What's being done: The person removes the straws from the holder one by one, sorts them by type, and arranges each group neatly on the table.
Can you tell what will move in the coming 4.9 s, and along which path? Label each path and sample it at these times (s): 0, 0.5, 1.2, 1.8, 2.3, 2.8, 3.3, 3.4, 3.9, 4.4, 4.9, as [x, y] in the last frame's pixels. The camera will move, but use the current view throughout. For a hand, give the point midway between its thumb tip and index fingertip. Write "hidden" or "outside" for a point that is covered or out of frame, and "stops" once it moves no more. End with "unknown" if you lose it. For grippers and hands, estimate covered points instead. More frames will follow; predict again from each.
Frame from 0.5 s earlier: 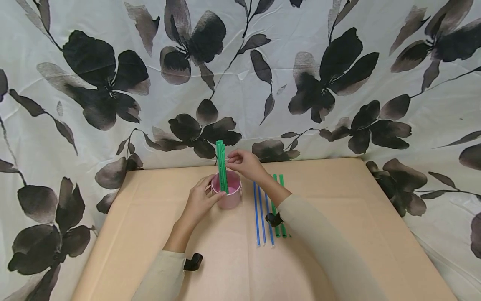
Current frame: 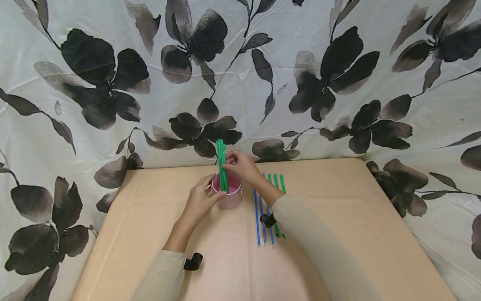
green straw: [225, 167] [228, 167] [252, 144] [280, 150] [296, 173] [300, 190] [296, 200] [296, 200] [296, 205] [295, 210] [294, 208]
right hand: [222, 163] [225, 160] [250, 131] [282, 137] [296, 156] [296, 172] [290, 185] [289, 186] [290, 189] [290, 193] [284, 187]

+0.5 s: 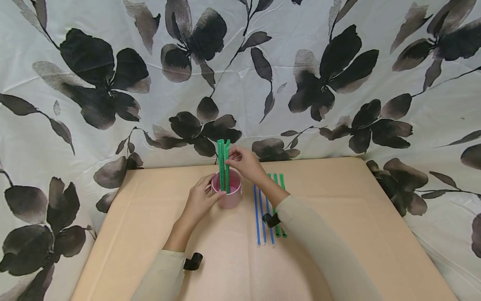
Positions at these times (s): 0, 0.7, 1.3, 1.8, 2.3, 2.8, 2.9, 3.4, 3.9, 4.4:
green straw: [227, 166] [250, 141] [278, 148] [295, 172] [299, 188] [295, 199] [295, 199] [296, 204] [294, 209] [294, 207]
right hand: [225, 159] [249, 129] [282, 136] [295, 155] [296, 172] [289, 184] [289, 185] [289, 188] [290, 192] [283, 186]

